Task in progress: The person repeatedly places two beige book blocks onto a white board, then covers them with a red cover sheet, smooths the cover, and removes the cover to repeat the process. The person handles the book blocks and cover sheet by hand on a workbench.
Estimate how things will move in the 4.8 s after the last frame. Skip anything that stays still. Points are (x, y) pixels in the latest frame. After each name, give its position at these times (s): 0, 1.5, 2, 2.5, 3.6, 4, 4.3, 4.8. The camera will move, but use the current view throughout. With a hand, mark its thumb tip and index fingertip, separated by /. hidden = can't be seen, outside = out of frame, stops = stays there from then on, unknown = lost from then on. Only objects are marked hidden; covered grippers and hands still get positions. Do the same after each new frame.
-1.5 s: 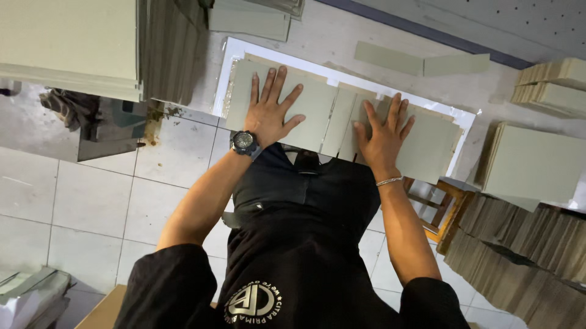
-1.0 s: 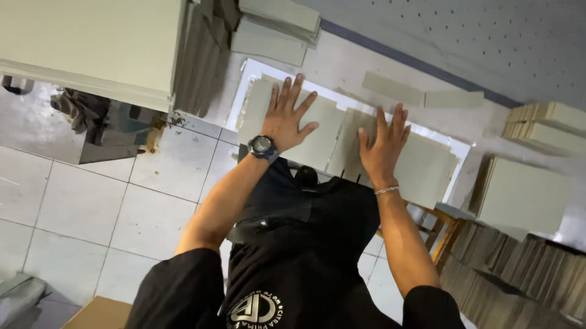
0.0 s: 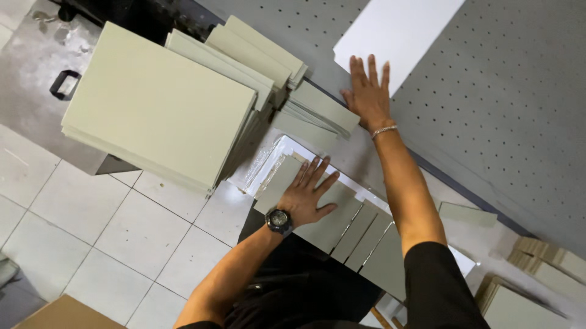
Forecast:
red cover sheet with white back: (398, 32) (448, 259) (365, 249) (363, 244) (367, 239) (360, 236) (369, 242) (366, 239)
left hand: (338, 204)/(338, 171) (315, 181)/(302, 166) (273, 168)/(285, 152) (273, 167)/(284, 151) (274, 166)/(283, 151) (282, 164)/(277, 151) (298, 173)/(291, 154) (293, 171)/(289, 154)

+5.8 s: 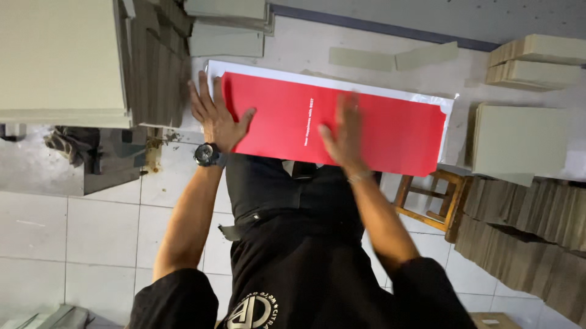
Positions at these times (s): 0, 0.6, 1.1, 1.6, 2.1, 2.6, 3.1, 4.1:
red cover sheet with white back: (330, 123) (333, 120) outside (437, 3) stops
narrow beige spine strip: (362, 59) (362, 59) (362, 59) (362, 59) (345, 65) (321, 129) (324, 123) (327, 117)
narrow beige spine strip: (426, 56) (426, 56) (426, 56) (433, 52) (403, 78) (340, 136) (341, 130) (345, 119)
left hand: (257, 107)/(218, 76) (223, 126)/(235, 114) outside (343, 51)/(340, 49) (336, 86)/(328, 79) (318, 143)/(304, 137) (328, 132)/(327, 97) (401, 134)/(423, 101)
right hand: (318, 127)/(340, 96) (450, 155)/(447, 145) outside (420, 62)/(419, 43) (410, 79)/(419, 68) (340, 134)/(352, 124) (335, 123)/(344, 101) (488, 166)/(523, 146)

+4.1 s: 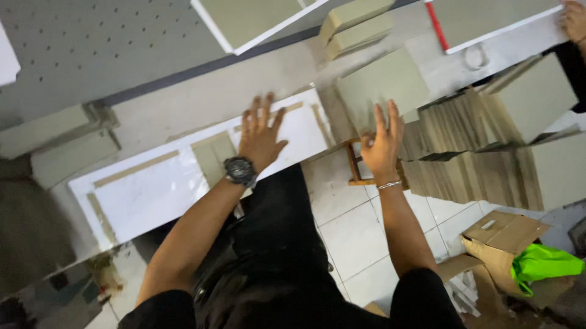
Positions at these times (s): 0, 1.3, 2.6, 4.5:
red cover sheet with white back: (6, 59) (6, 59) hidden (141, 42)
large beige board panel: (385, 90) (491, 131) (279, 148) (250, 155)
large beige board panel: hidden (380, 92) (155, 202) (150, 200)
left hand: (286, 144)/(283, 110) (355, 112)/(381, 92) (154, 236)/(172, 216) (174, 171)/(165, 170)
right hand: (366, 131)/(376, 104) (477, 178)/(501, 168) (284, 179)/(264, 175) (186, 33)/(171, 1)

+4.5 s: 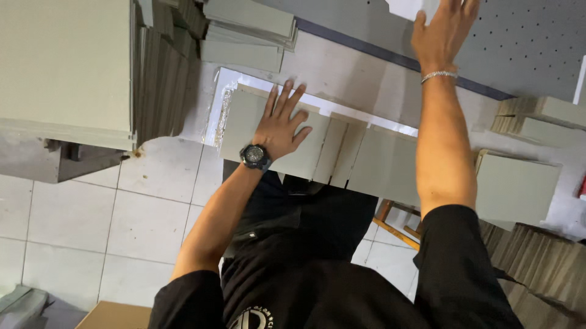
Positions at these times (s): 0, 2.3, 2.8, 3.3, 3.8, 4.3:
red cover sheet with white back: (412, 7) (392, 172) (343, 166) (345, 158) (376, 154) (375, 153)
left hand: (312, 126)/(304, 118) (259, 114)/(249, 102) (232, 107)/(236, 89) (229, 107)/(234, 89) (233, 104)/(233, 89) (243, 103)/(235, 89)

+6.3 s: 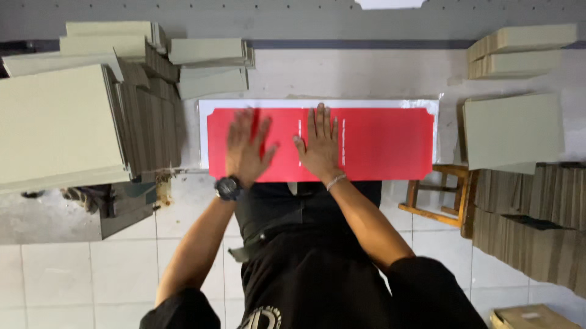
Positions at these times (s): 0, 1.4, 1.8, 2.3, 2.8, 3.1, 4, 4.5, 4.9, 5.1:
red cover sheet with white back: (320, 143) (327, 124) (319, 41) outside outside outside outside stops
narrow beige spine strip: hidden hidden (307, 41) outside outside outside (435, 3) stops
narrow beige spine strip: hidden hidden (334, 43) outside outside outside (451, 3) stops
large beige board panel: hidden hidden (422, 47) outside outside outside (500, 1) stops
large beige board panel: hidden hidden (215, 46) outside outside outside outside stops
narrow beige spine strip: hidden hidden hidden (209, 87) (209, 87) (209, 87) (218, 82) (217, 79) (292, 125) (319, 145)
narrow beige spine strip: hidden hidden hidden hidden hidden hidden hidden hidden (295, 126) (322, 146)
left hand: (274, 143)/(265, 119) (206, 138)/(209, 133) (136, 13)/outside outside (273, 127)/(276, 118) (248, 171)/(251, 164) (216, 95)/(206, 79) (218, 89)/(208, 76) (294, 133)/(284, 119) (321, 158)/(315, 146)
right hand: (294, 139)/(310, 113) (462, 128)/(462, 124) (500, 25)/(516, 7) outside (305, 4)/outside (302, 0)/outside (375, 104)/(382, 94) (384, 132)/(390, 122) (311, 156)/(309, 142) (317, 169)/(310, 165)

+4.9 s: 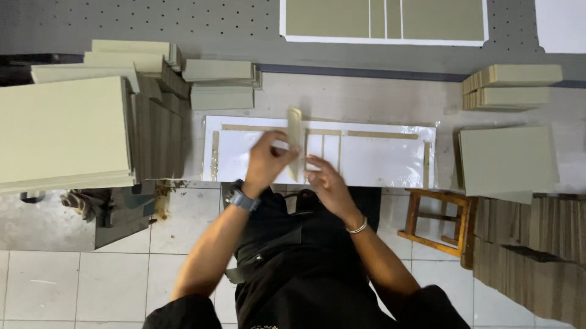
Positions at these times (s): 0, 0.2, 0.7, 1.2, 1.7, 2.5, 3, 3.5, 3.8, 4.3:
narrow beige spine strip: (295, 142) (319, 162) (314, 171) (314, 170) (314, 164) (319, 158) stops
narrow beige spine strip: (298, 143) (322, 164) (332, 177) (332, 175) (332, 165) (339, 158) stops
large beige board panel: (508, 161) (508, 161) (508, 161) (508, 161) (508, 161) (508, 161) (519, 162) outside outside outside
large beige board panel: hidden hidden hidden hidden hidden hidden hidden (516, 153) (518, 152) (584, 113)
left hand: (296, 150)/(287, 136) (321, 175)/(316, 163) (321, 172)/(302, 166) (319, 180)/(316, 147) (320, 172)/(316, 139) (403, 173)/(414, 140) (465, 157)/(489, 134) (494, 187)/(501, 167) (498, 176)/(506, 166) (514, 108)/(533, 104)
right hand: (311, 172)/(310, 159) (317, 185)/(310, 182) (329, 190)/(327, 192) (331, 185)/(341, 167) (326, 168)/(334, 146) (481, 190)/(514, 176) (514, 197)/(516, 183) (583, 263)/outside outside outside

